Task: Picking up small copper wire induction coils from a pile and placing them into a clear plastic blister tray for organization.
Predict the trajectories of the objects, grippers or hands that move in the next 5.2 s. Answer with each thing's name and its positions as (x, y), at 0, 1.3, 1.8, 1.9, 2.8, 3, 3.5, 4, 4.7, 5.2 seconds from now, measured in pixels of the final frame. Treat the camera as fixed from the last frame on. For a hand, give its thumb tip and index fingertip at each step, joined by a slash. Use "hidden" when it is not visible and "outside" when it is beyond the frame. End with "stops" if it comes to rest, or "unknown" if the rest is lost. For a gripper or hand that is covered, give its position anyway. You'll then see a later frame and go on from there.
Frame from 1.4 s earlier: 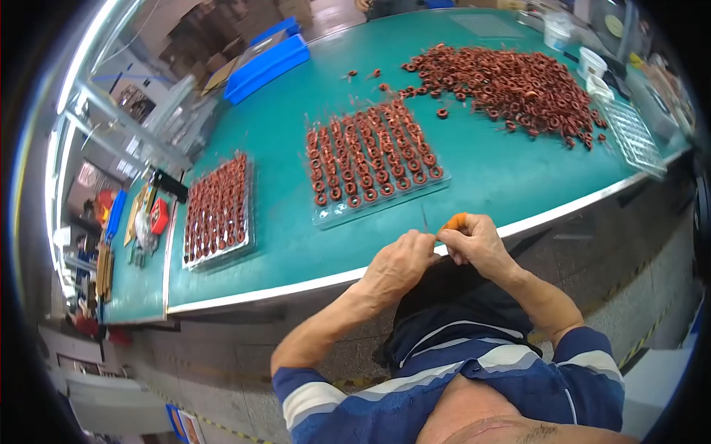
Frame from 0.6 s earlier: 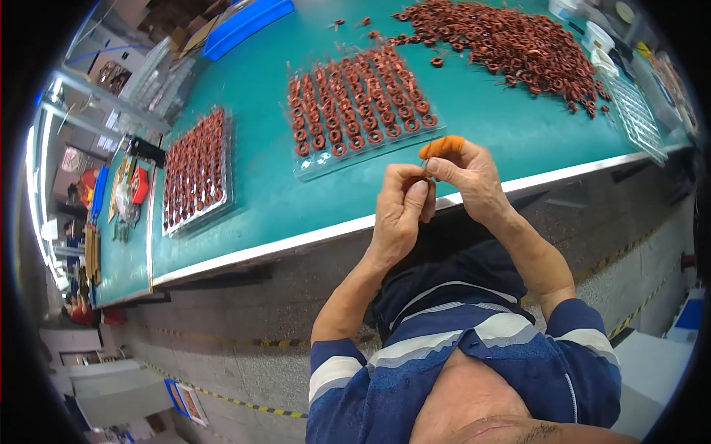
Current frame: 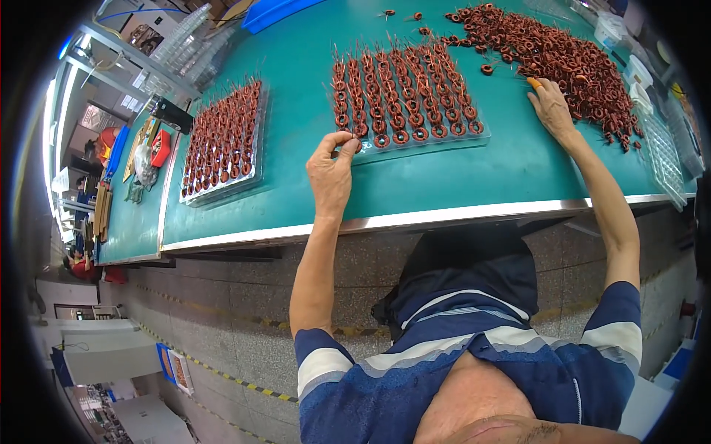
copper wire coil: hidden (481, 134) (480, 161) (489, 169) (485, 172) (464, 163) (455, 176) (489, 190) (450, 187) (456, 200)
left hand: (356, 141)/(354, 139) (473, 145)/(463, 127) (469, 156)/(471, 145) (489, 172)/(484, 150) (480, 164)/(483, 162) (463, 155)/(467, 150) (460, 178)/(465, 158) (481, 189)/(492, 193) (460, 187)/(467, 178) (465, 201)/(468, 192)
right hand: (531, 94)/(532, 79) (497, 118)/(488, 109) (498, 154)/(490, 144) (508, 159)/(498, 152) (507, 162)/(497, 158) (514, 168)/(502, 156) (492, 180)/(490, 175) (507, 182)/(502, 167) (481, 177)/(473, 157) (476, 184)/(479, 172)

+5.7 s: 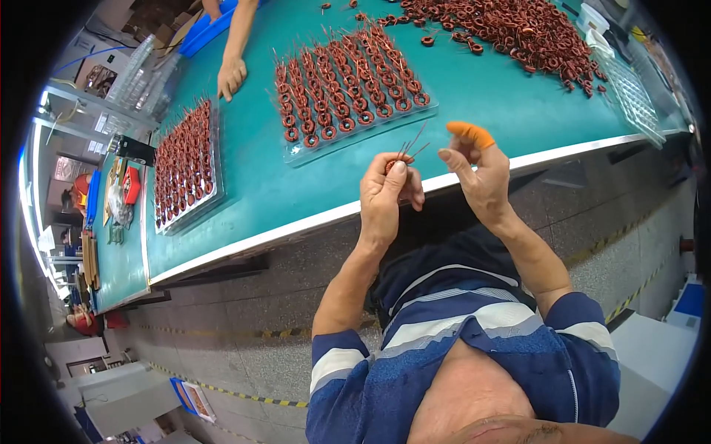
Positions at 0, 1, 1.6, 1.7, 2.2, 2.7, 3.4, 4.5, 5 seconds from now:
copper wire coil: (396, 166) (412, 166) (374, 128) (337, 124) (295, 143) (296, 144) (288, 148) hidden hidden
clear blister tray filled with coils: (350, 93) (350, 93) (350, 93) (350, 93) (350, 93) (344, 87) (325, 90) (223, 70) (223, 70)
left hand: (399, 160)/(411, 161) (400, 164)/(414, 151) (354, 167)/(338, 148) (313, 171)/(301, 159) (286, 177)/(281, 171) (303, 166)/(273, 144) (291, 158)/(269, 146) (204, 146)/(193, 147) (221, 163)/(213, 157)
right hand: (438, 151)/(446, 130) (435, 150)/(435, 161) (381, 111)/(381, 116) (338, 105)/(341, 107) (285, 135)/(292, 128) (417, 96)/(422, 60) (394, 103)/(391, 68) (552, 41)/(549, 33) (626, 121)/(631, 110)

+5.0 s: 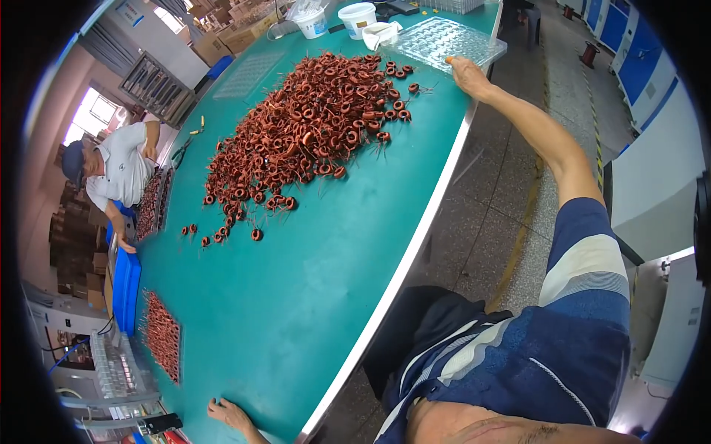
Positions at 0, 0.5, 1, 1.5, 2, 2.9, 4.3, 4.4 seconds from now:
empty clear blister tray: (447, 46) (455, 50) (444, 52) (225, 309) (280, 317) stops
copper wire coil: (257, 234) (257, 234) (257, 234) (257, 234) (257, 234) (242, 241) (242, 321) (242, 320)
left hand: (219, 402)/(211, 401) (222, 397)/(215, 396) (224, 395)/(218, 394) (216, 418)/(215, 417) (261, 395)/(237, 387) (258, 415)/(241, 410) (286, 353)/(264, 337) (283, 350)/(262, 334)
right hand: (451, 74)/(445, 58) (447, 73)/(444, 64) (452, 18)/(456, 14) (297, 322)/(271, 321) (266, 214)/(247, 216) (259, 215)/(252, 209) (241, 306)/(244, 300) (241, 306)/(244, 301)

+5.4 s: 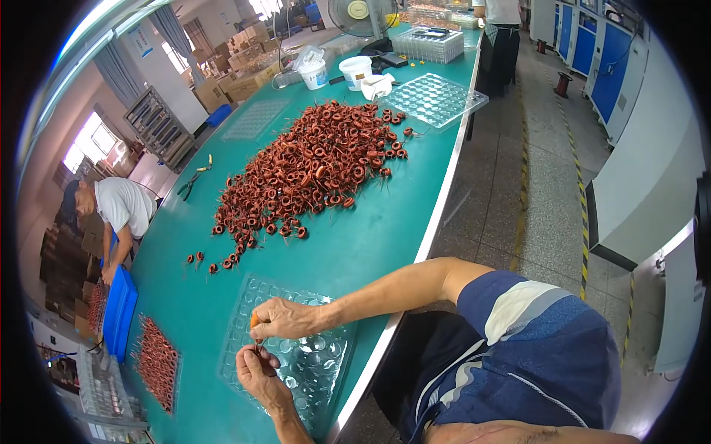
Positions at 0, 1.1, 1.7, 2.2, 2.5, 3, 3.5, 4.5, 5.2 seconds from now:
copper wire coil: (259, 351) (272, 350) (277, 347) (257, 356) (255, 366) (230, 375) (239, 367) (222, 369) (225, 375)
left hand: (245, 352)/(254, 347) (252, 357)/(269, 349) (262, 355)/(275, 346) (287, 348)/(281, 335) (280, 351)/(282, 345) (257, 355)/(257, 350) (269, 356)/(263, 349) (253, 358)/(251, 343) (249, 359)/(248, 349)
right hand: (254, 336)/(261, 335) (257, 338)/(264, 337) (259, 333)/(263, 331) (276, 322)/(279, 323) (281, 322)/(280, 329) (268, 322)/(278, 330) (253, 341)/(267, 344) (242, 348)/(239, 338) (236, 200)/(221, 205)

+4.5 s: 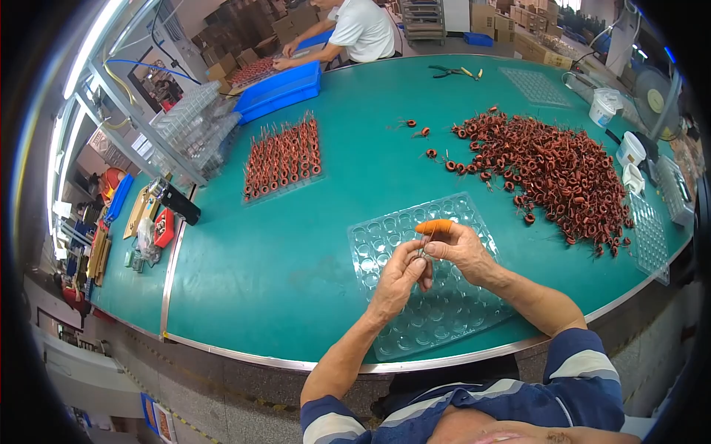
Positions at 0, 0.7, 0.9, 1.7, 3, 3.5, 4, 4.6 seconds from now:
copper wire coil: (421, 254) (412, 260) (406, 255) (420, 261) (420, 268) (424, 263) (427, 224) (427, 233)
left hand: (419, 258)/(424, 244) (414, 255)/(417, 245) (412, 255)/(410, 247) (423, 263)/(419, 259) (426, 274)/(419, 260) (430, 274)/(417, 250) (449, 296)/(447, 272) (448, 300)/(446, 278)
right hand: (428, 246)/(420, 230) (578, 178)/(561, 161) (440, 231)/(436, 218) (430, 256)/(428, 244) (430, 257)/(427, 250) (440, 244)/(436, 241) (439, 210)/(436, 210) (438, 218)/(434, 217)

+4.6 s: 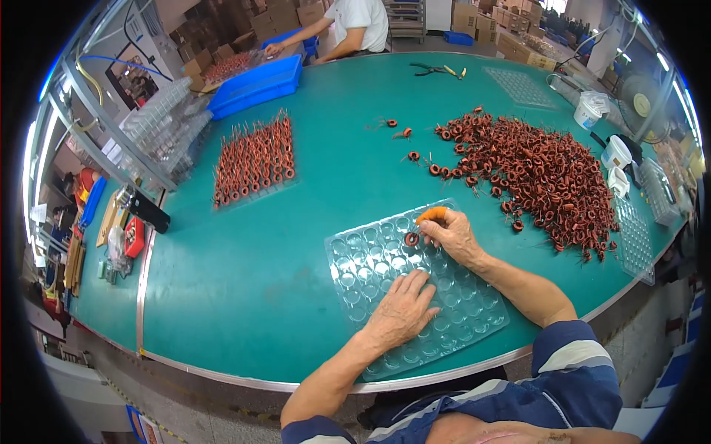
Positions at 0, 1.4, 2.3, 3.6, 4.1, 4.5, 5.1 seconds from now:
copper wire coil: (411, 239) (334, 253) (336, 246) (327, 252) stops
copper wire coil: (413, 157) (413, 157) (413, 157) (413, 157) (413, 157) (411, 159) (428, 126)
left hand: (436, 311)/(432, 288) (445, 303)/(436, 287) (438, 302)/(434, 283) (436, 301)/(432, 283) (432, 304)/(427, 287) (444, 295)/(434, 283) (434, 299)/(429, 283)
right hand: (423, 223)/(419, 222) (343, 224)/(341, 217) (336, 231)/(335, 219) (350, 197)/(349, 183) (417, 162)/(414, 152) (420, 152)/(412, 139) (435, 113)/(432, 109)

